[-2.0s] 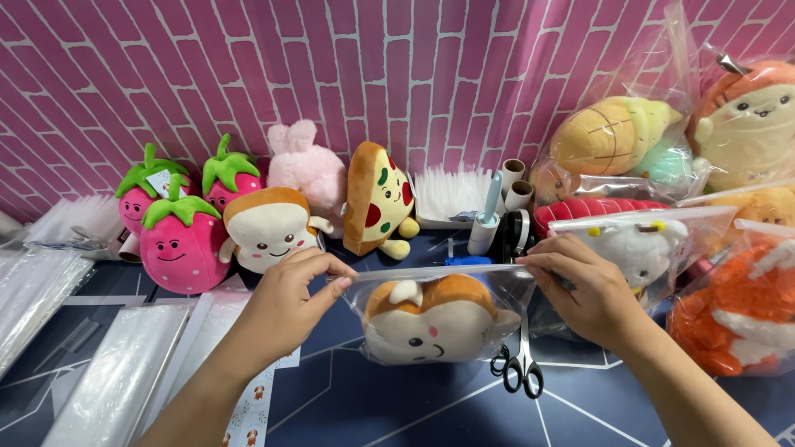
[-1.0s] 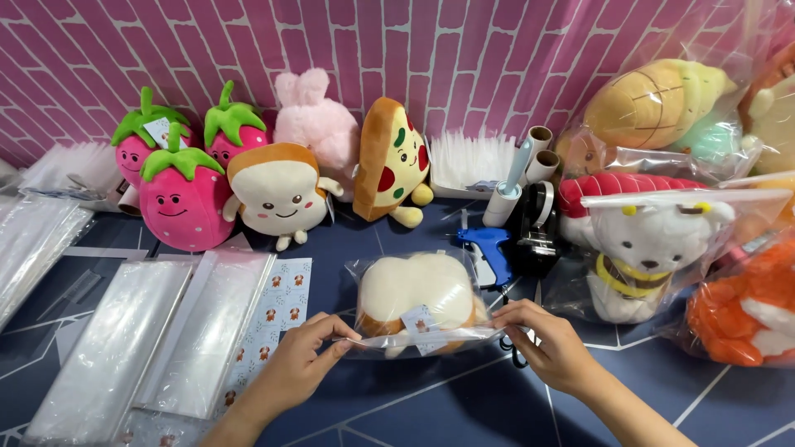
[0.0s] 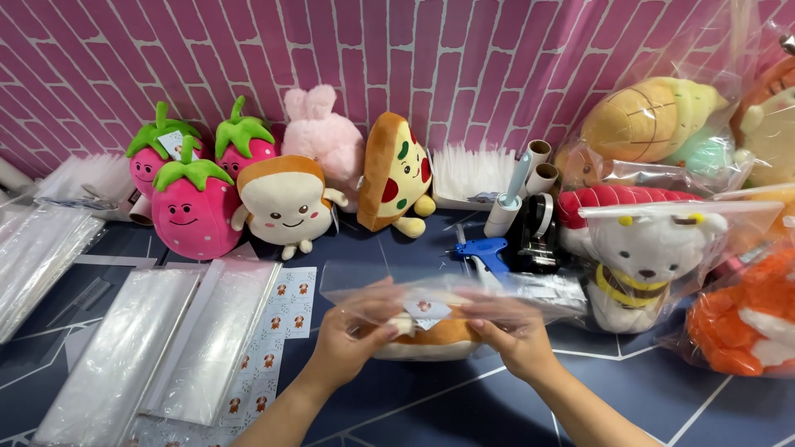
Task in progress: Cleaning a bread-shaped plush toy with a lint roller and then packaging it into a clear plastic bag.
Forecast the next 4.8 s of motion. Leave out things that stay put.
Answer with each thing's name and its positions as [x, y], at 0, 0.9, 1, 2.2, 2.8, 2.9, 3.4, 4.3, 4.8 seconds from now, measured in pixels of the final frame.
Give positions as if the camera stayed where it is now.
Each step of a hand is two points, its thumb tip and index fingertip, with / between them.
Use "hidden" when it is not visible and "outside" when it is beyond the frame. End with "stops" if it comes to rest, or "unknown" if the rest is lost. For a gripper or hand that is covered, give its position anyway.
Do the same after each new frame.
bread-shaped plush toy in a clear plastic bag: [422, 323] [417, 343] [416, 344] [416, 357] [414, 357] [413, 359] [413, 365] [407, 365] [405, 361]
left hand: [399, 328]/[402, 307] [345, 302]/[366, 298] [346, 306]/[365, 299] [292, 294]/[262, 277] [303, 318]/[310, 292] [301, 316]/[309, 294] [298, 320]/[309, 318] [289, 311]/[301, 303] [288, 302]/[298, 292]
right hand: [471, 320]/[461, 310] [523, 294]/[514, 291] [518, 306]/[513, 295] [566, 270]/[590, 261] [539, 292]/[540, 264] [538, 298]/[537, 264] [553, 296]/[550, 294] [508, 307]/[489, 283] [523, 296]/[516, 278]

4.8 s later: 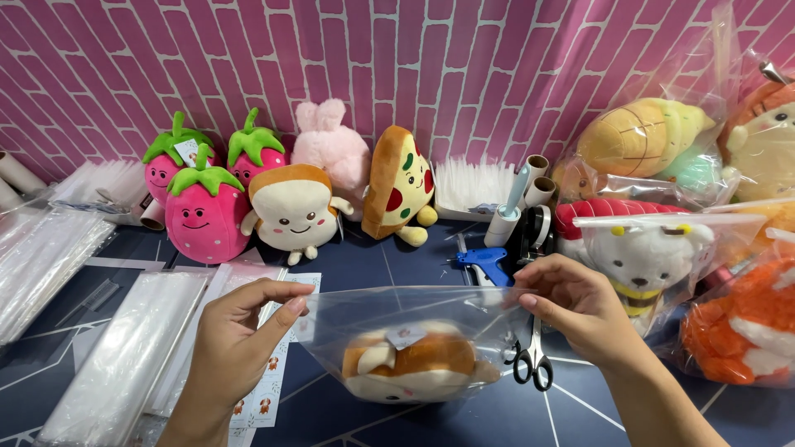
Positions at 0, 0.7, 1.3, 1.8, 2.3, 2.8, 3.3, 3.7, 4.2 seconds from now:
left hand: [301, 300]/[311, 291] [304, 291]/[311, 281] [297, 290]/[318, 291] [300, 288]/[316, 285] [300, 285]/[321, 278] [292, 289]/[315, 292] [318, 315]/[330, 292] [315, 302]/[330, 299] [299, 298]/[328, 306]
right hand: [524, 298]/[518, 282] [543, 274]/[547, 274] [531, 285]/[532, 255] [542, 280]/[553, 269] [550, 276]/[545, 282] [545, 275]/[531, 290] [513, 303]/[513, 280] [524, 293]/[513, 288] [522, 287]/[501, 290]

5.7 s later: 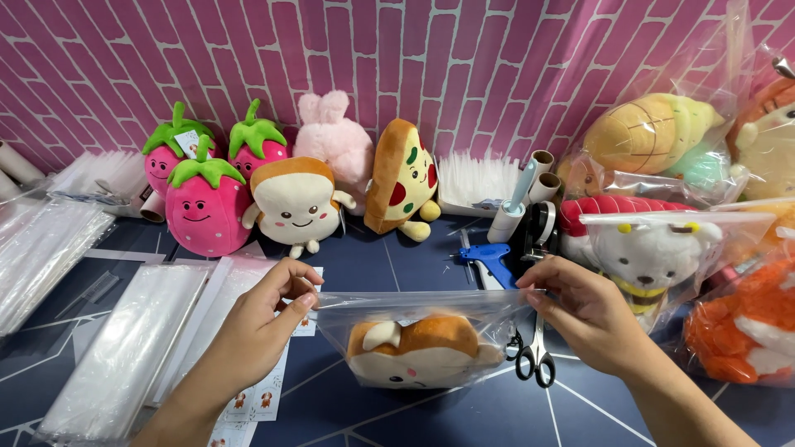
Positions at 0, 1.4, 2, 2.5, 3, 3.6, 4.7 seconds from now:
bread-shaped plush toy in a clear plastic bag: [417, 348] [419, 351] [423, 345] [426, 344] [427, 348] [421, 305] [414, 348]
left hand: [309, 296]/[320, 289] [331, 325]/[339, 314] [338, 302]/[345, 309] [324, 306]/[341, 310] [347, 334]/[354, 317] [344, 260]/[348, 263] [356, 425]/[359, 429]
right hand: [528, 293]/[518, 290] [509, 319]/[498, 301] [525, 308]/[521, 312] [540, 295]/[524, 276] [523, 327]/[510, 301] [518, 263]/[512, 263] [492, 399]/[496, 406]

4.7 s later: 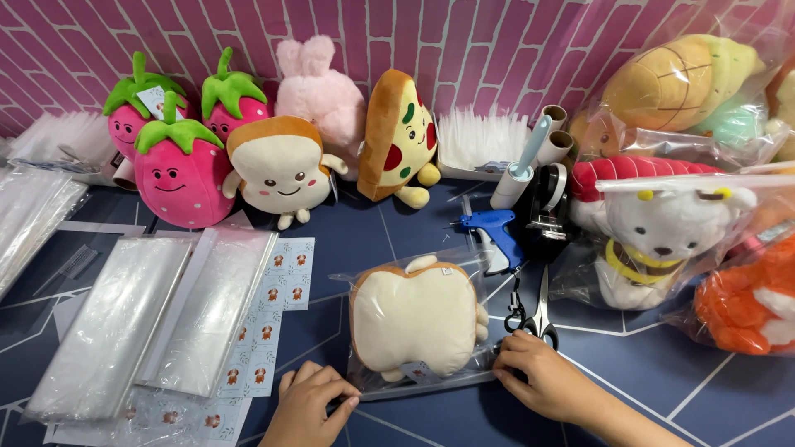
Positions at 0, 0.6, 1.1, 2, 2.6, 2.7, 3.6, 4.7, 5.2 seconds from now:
bread-shaped plush toy in a clear plastic bag: [414, 320] [412, 297] [408, 274] stops
left hand: [355, 397]/[358, 401] [339, 363]/[358, 365] [352, 348]/[355, 335] [402, 327]/[401, 328] [391, 329]/[389, 324] [391, 330]/[390, 325] [352, 337]/[345, 325] [347, 341]/[332, 337] [350, 343]/[334, 338]
right hand: [494, 372]/[498, 378] [494, 333]/[509, 351] [482, 310]/[495, 330] [447, 321]/[449, 315] [471, 322]/[471, 313] [471, 327]/[471, 318] [486, 319]/[486, 317] [569, 232]/[563, 224] [560, 225]/[556, 232]

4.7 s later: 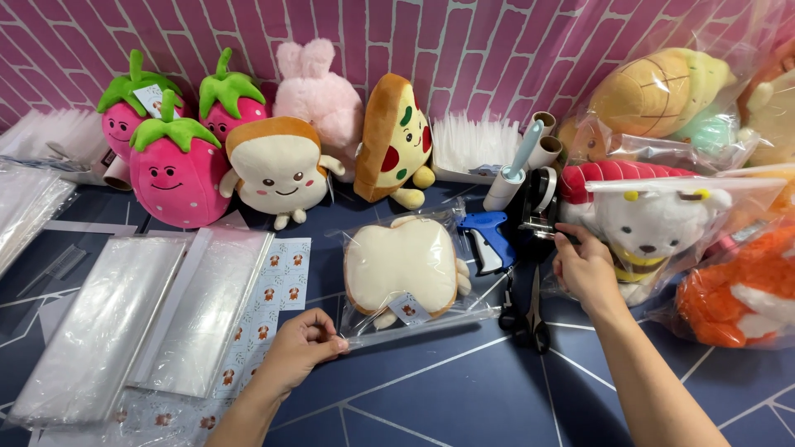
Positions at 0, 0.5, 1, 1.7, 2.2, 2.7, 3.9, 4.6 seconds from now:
right hand: [560, 235]/[554, 227] [551, 228]/[547, 234] [552, 234]/[547, 242] [543, 247]/[540, 251] [525, 269]/[523, 276] [381, 338]/[372, 349] [382, 349]/[373, 341] [448, 351]/[437, 328]

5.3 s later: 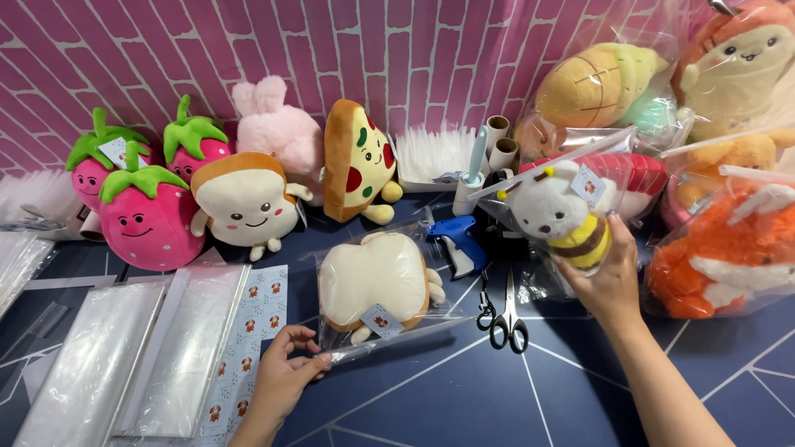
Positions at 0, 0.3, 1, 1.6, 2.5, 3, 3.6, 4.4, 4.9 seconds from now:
bagged white bear plush in a bee costume: [566, 220] [602, 218] [610, 216] [569, 223] stops
right hand: [557, 264]/[611, 217] [605, 241]/[651, 227] [598, 241]/[656, 225] [518, 221]/[516, 228] [526, 230]/[521, 233] [520, 244]/[517, 245] [515, 245]/[515, 249] [501, 262]/[503, 266] [446, 331]/[445, 333]

